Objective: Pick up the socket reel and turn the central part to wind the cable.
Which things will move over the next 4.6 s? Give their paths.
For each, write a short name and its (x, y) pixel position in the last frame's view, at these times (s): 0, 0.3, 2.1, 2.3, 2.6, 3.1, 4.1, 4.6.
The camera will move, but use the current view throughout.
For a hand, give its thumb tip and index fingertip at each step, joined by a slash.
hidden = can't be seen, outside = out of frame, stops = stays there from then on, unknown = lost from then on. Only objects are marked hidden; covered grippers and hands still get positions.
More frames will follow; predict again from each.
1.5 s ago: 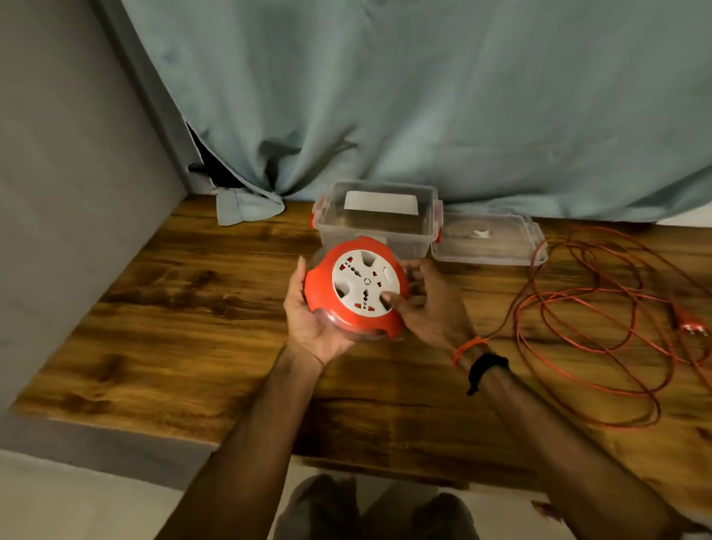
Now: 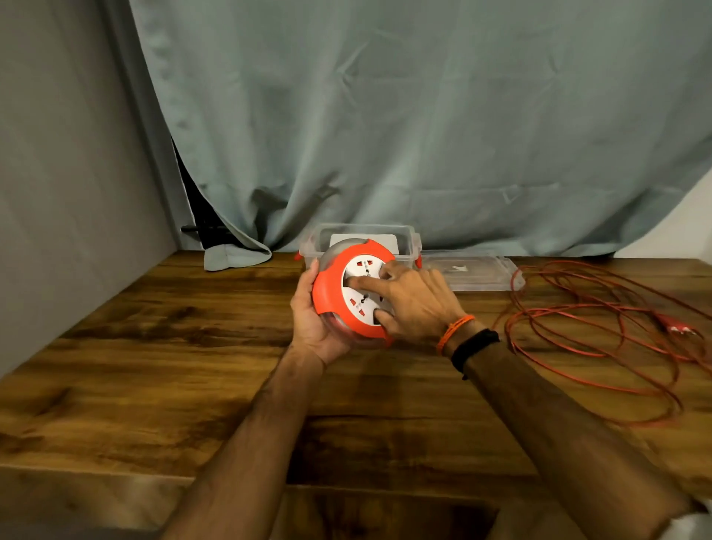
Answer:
orange and white extension socket reel with cable: (356, 292) (361, 274) hidden (372, 270) (372, 271) (381, 275) (381, 278) (366, 275)

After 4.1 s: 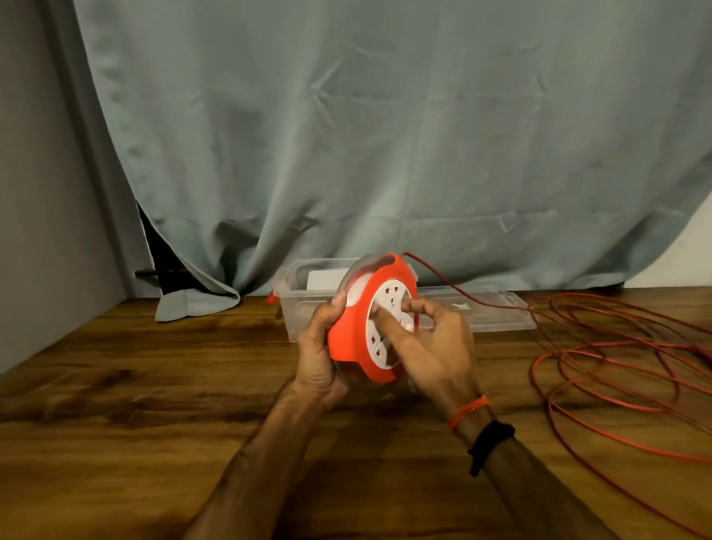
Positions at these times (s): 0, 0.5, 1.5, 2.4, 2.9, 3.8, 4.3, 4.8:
orange and white extension socket reel with cable: (374, 317) (354, 313) (363, 315) (374, 320) (364, 316) (372, 316) (363, 314) (375, 321)
left hand: (357, 302)/(390, 294) (318, 283)/(360, 279) (336, 289)/(370, 279) (354, 298)/(389, 296) (333, 286)/(376, 285) (350, 296)/(386, 291) (336, 289)/(378, 285) (356, 299)/(388, 293)
right hand: (372, 305)/(397, 298) (379, 347)/(370, 294) (384, 314)/(402, 285) (377, 297)/(402, 306) (384, 348)/(378, 293) (379, 298)/(400, 301) (379, 351)/(361, 294) (375, 303)/(400, 305)

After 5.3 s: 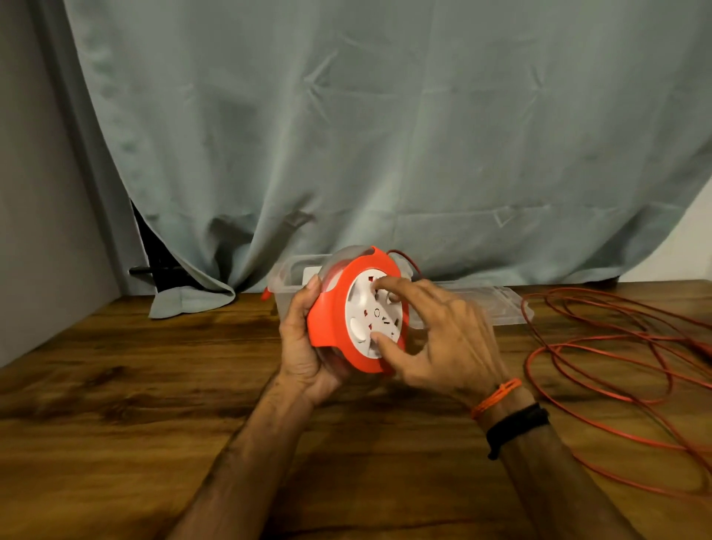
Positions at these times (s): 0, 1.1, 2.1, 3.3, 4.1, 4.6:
left hand: (330, 279)/(370, 278) (337, 283)/(373, 279) (344, 287)/(387, 290) (338, 284)/(382, 286) (333, 286)/(378, 289) (332, 283)/(384, 286)
right hand: (374, 336)/(376, 281) (379, 297)/(402, 290) (375, 292)/(393, 304) (382, 293)/(385, 320) (366, 348)/(369, 290) (385, 293)/(391, 317)

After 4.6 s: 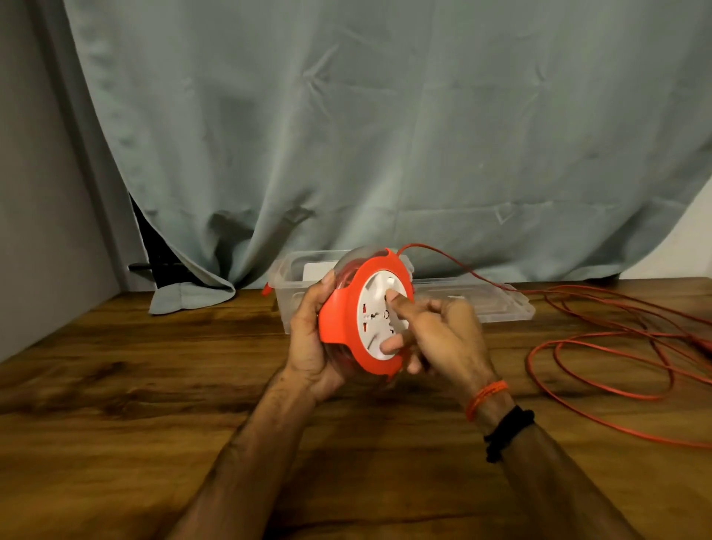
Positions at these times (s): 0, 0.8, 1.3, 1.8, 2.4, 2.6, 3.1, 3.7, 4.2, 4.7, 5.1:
left hand: (334, 277)/(386, 281) (331, 277)/(379, 282) (346, 280)/(392, 291) (324, 273)/(369, 278) (342, 285)/(383, 288) (344, 286)/(395, 297) (322, 276)/(374, 281) (357, 290)/(388, 289) (329, 276)/(375, 279) (344, 284)/(386, 292) (347, 281)/(391, 286)
right hand: (387, 287)/(393, 312) (368, 343)/(366, 277) (377, 292)/(393, 306) (369, 347)/(368, 285) (364, 316)/(391, 297) (379, 294)/(396, 313) (375, 349)/(367, 288) (376, 296)/(392, 309) (375, 328)/(387, 287) (372, 350)/(375, 289) (382, 294)/(386, 320)

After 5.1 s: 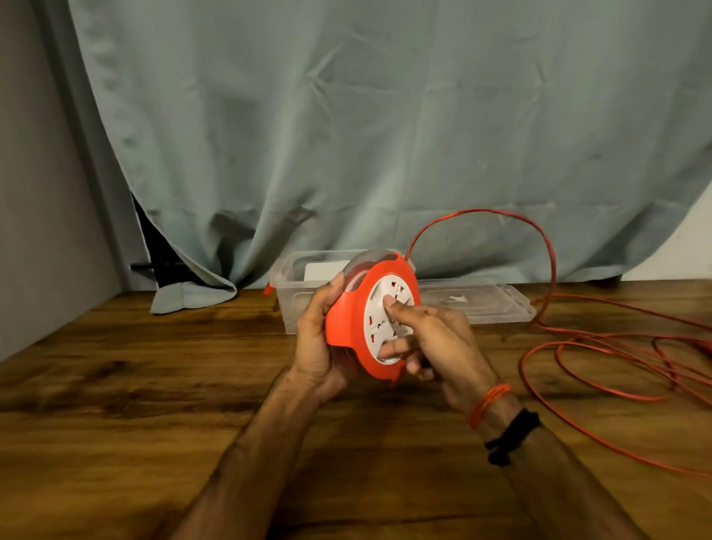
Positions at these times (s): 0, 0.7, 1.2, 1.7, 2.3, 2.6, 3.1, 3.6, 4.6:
left hand: (349, 280)/(392, 286) (340, 279)/(388, 290) (364, 286)/(399, 291) (338, 276)/(382, 281) (354, 285)/(394, 292) (347, 281)/(396, 294) (335, 277)/(380, 286) (348, 284)/(392, 293) (331, 278)/(381, 288)
right hand: (383, 294)/(387, 320) (373, 348)/(370, 286) (390, 290)/(390, 322) (375, 349)/(376, 283) (378, 303)/(394, 311) (389, 293)/(392, 320) (373, 351)/(372, 286) (372, 342)/(386, 291) (373, 354)/(365, 290)

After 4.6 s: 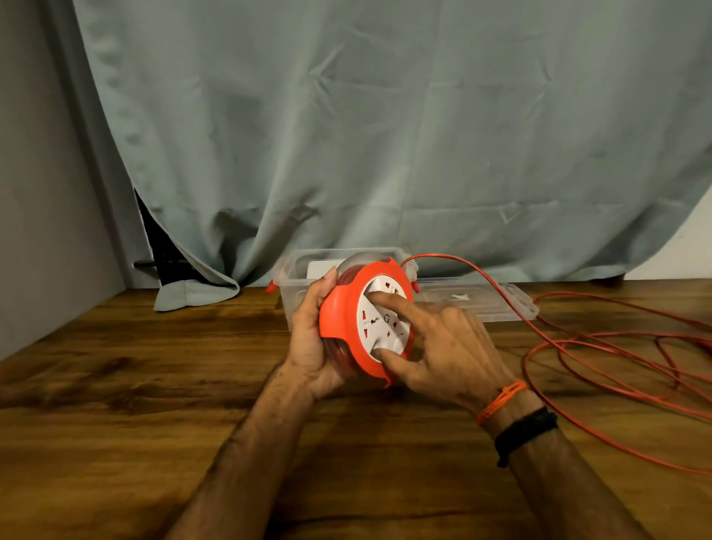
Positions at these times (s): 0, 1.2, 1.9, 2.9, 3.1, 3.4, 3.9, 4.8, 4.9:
orange and white extension socket reel with cable: (366, 317) (367, 320) (377, 324) (372, 326) (379, 330) (373, 323) (369, 322) (367, 310) (365, 307)
left hand: (334, 275)/(384, 285) (336, 275)/(386, 286) (349, 280)/(403, 300) (346, 278)/(393, 290) (357, 283)/(402, 296) (344, 278)/(394, 293) (338, 275)/(388, 288) (343, 273)/(386, 273) (337, 268)/(379, 267)
right hand: (376, 351)/(368, 287) (378, 351)/(371, 283) (388, 298)/(393, 325) (375, 348)/(382, 289) (385, 302)/(396, 325) (385, 300)/(404, 309) (381, 357)/(372, 290) (369, 292)/(391, 300) (376, 300)/(399, 291)

